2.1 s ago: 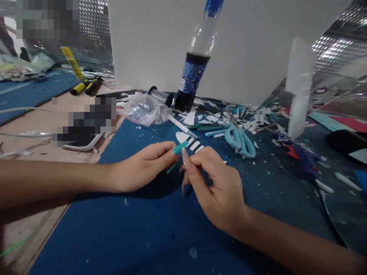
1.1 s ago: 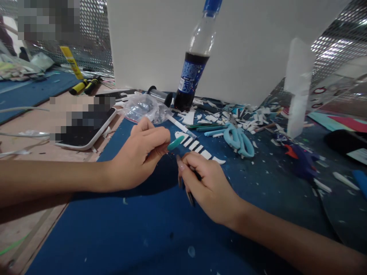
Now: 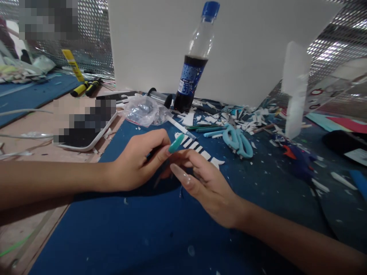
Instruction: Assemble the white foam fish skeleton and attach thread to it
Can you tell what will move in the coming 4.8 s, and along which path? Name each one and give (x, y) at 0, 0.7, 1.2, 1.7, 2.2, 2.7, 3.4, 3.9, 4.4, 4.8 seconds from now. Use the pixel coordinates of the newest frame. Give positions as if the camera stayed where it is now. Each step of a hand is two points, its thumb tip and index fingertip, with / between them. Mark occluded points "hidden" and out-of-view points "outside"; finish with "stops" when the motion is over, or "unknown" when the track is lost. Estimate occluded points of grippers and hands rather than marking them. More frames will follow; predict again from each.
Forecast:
thin thread with small beads: (174, 154) (176, 156) (178, 172) (179, 173) (185, 175) (185, 174) (183, 174) (183, 174) (178, 172) (178, 172)
left hand: (170, 146)/(163, 158) (171, 146)/(162, 156) (163, 138)/(159, 142) (159, 146)/(157, 151) (170, 139)/(163, 155) (174, 142)/(171, 152) (176, 145)/(173, 145) (178, 141)/(168, 157) (178, 145)/(168, 162) (179, 145)/(168, 163)
right hand: (174, 174)/(167, 164) (181, 153)/(181, 175) (189, 145)/(188, 164) (188, 146)/(189, 165) (200, 142)/(196, 161) (205, 148)/(196, 166) (203, 139)/(198, 159) (198, 149)/(192, 167) (187, 160)/(186, 177) (187, 159)/(186, 177)

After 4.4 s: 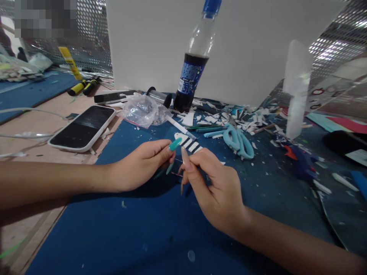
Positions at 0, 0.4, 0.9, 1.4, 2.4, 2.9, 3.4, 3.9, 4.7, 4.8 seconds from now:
thin thread with small beads: (178, 174) (177, 174) (177, 174) (176, 173) (177, 174) (181, 180) (185, 185) hidden hidden hidden
left hand: (178, 146)/(167, 163) (178, 146)/(167, 164) (178, 145)/(167, 163) (177, 145)/(167, 163) (178, 147)/(167, 163) (181, 155)/(166, 169) (169, 135)/(156, 156) (170, 143)/(160, 161) (171, 139)/(160, 159) (171, 140)/(159, 159)
right hand: (187, 161)/(185, 179) (186, 161)/(185, 179) (187, 160)/(185, 177) (182, 160)/(183, 180) (183, 157)/(187, 181) (183, 161)/(182, 184) (190, 150)/(189, 169) (188, 152)/(186, 169) (192, 154)/(186, 172) (188, 156)/(181, 170)

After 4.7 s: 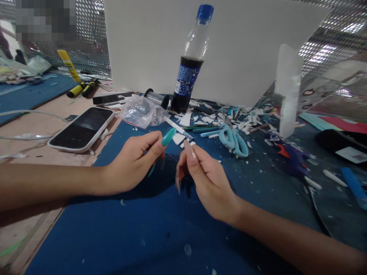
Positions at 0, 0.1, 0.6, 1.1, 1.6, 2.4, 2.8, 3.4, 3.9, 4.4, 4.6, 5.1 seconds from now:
thin thread with small beads: hidden hidden hidden (205, 195) (205, 196) (187, 167) (179, 153) (179, 155) (177, 156) hidden hidden hidden
left hand: (168, 138)/(157, 157) (168, 140)/(157, 158) (164, 141)/(157, 149) (155, 144)/(155, 137) (160, 152)/(157, 154) (169, 139)/(163, 151) (172, 145)/(166, 155) (173, 146)/(169, 156) (173, 145)/(168, 157) (172, 145)/(165, 155) (163, 144)/(156, 153) (164, 152)/(161, 160)
right hand: (187, 152)/(183, 169) (184, 154)/(178, 168) (184, 148)/(184, 165) (187, 143)/(188, 160) (187, 143)/(188, 160) (192, 145)/(189, 162) (191, 156)/(187, 171) (187, 158)/(188, 175) (184, 160)/(185, 175) (183, 156)/(186, 172) (182, 151)/(184, 172) (175, 160)/(180, 173)

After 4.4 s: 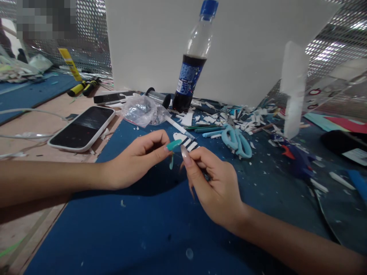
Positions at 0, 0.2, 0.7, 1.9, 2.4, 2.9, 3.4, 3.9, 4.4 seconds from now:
thin thread with small beads: hidden hidden hidden (212, 204) (213, 204) (210, 201) (177, 158) (176, 158) hidden
left hand: (173, 145)/(166, 155) (164, 144)/(157, 154) (165, 153)/(162, 161) (174, 151)/(174, 151) (173, 143)/(166, 146) (169, 141)/(161, 153) (172, 145)/(167, 156) (173, 146)/(165, 158) (176, 148)/(170, 160)
right hand: (185, 157)/(187, 173) (184, 151)/(185, 174) (176, 161)/(182, 174) (191, 143)/(193, 162) (191, 144)/(195, 164) (191, 144)/(194, 164) (184, 157)/(184, 176) stops

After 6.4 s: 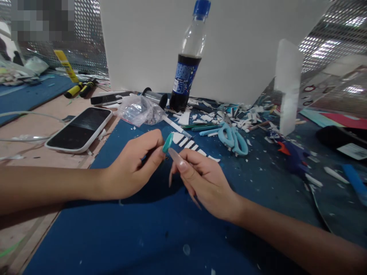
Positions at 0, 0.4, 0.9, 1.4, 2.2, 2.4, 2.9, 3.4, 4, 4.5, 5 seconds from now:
left hand: (165, 145)/(156, 160) (165, 167)/(160, 171) (172, 148)/(163, 162) (173, 148)/(166, 163) (174, 148)/(172, 161) (175, 147)/(173, 163) (175, 149)/(172, 166) (173, 152)/(162, 166) (163, 140)/(154, 155) (160, 142)/(155, 156) (155, 150)/(148, 153)
right hand: (177, 157)/(175, 176) (185, 146)/(184, 168) (192, 149)/(186, 171) (183, 158)/(182, 177) (181, 158)/(182, 179) (182, 159)/(183, 179) (179, 156)/(179, 176) (168, 172)/(176, 178) (182, 150)/(176, 168) (180, 152)/(180, 171) (184, 145)/(183, 167)

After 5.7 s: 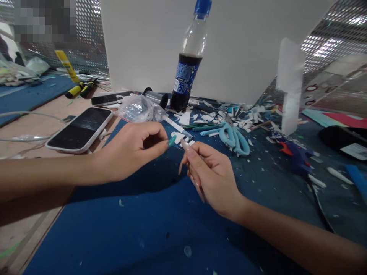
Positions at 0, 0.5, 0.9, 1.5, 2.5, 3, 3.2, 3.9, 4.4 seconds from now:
left hand: (167, 141)/(159, 149) (165, 138)/(158, 151) (165, 149)/(158, 162) (171, 144)/(163, 160) (172, 148)/(164, 162) (173, 148)/(166, 163) (173, 147)/(167, 163) (173, 148)/(170, 162) (175, 148)/(171, 163)
right hand: (186, 145)/(187, 166) (187, 148)/(186, 170) (185, 148)/(186, 172) (185, 154)/(185, 177) (182, 157)/(180, 177) (181, 156)/(180, 174) stops

